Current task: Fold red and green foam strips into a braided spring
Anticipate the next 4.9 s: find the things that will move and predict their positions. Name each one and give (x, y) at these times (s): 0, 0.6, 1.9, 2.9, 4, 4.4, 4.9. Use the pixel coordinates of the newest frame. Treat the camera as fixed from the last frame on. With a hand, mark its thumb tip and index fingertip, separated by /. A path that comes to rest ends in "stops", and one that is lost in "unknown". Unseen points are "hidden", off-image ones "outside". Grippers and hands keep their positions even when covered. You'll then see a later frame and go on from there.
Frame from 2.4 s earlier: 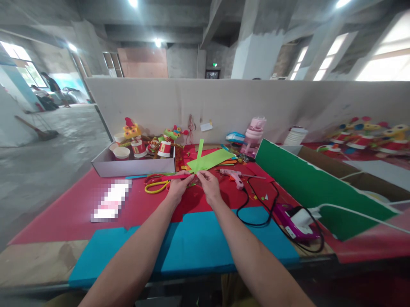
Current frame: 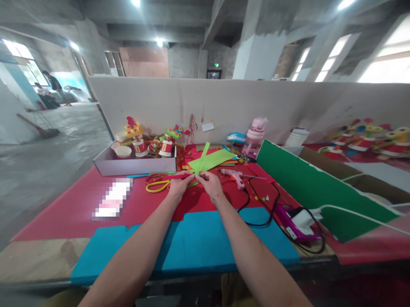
right hand: (195, 175)/(197, 177) (196, 174)/(197, 177) (199, 172)/(200, 174) (222, 162)/(222, 166) (218, 163)/(215, 166) (210, 167)/(211, 169) (212, 166)/(214, 172)

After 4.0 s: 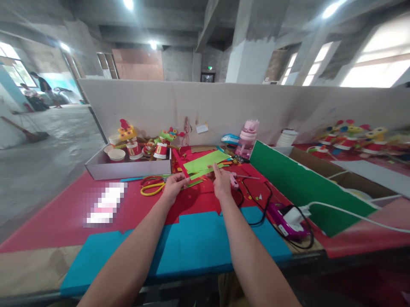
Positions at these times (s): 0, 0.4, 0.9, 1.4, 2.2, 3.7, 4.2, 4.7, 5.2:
right hand: (213, 164)/(209, 167) (204, 169)/(206, 171) (206, 168)/(208, 174) (224, 164)/(221, 166) (190, 178)/(192, 178) stops

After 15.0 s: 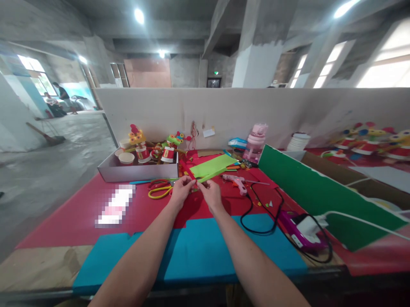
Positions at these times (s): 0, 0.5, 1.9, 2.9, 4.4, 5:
joined red and green foam strips: (195, 180) (196, 180) (195, 180) (202, 189) (205, 200) (193, 178)
left hand: (198, 180)/(193, 183) (197, 180)/(192, 184) (198, 181)/(193, 186) (202, 189)/(199, 191) (206, 202)/(203, 201) (196, 180)/(192, 184)
right hand: (198, 182)/(198, 185) (198, 181)/(197, 184) (213, 174)/(214, 181) (203, 178)/(199, 183) (215, 172)/(210, 179) (198, 182)/(198, 182)

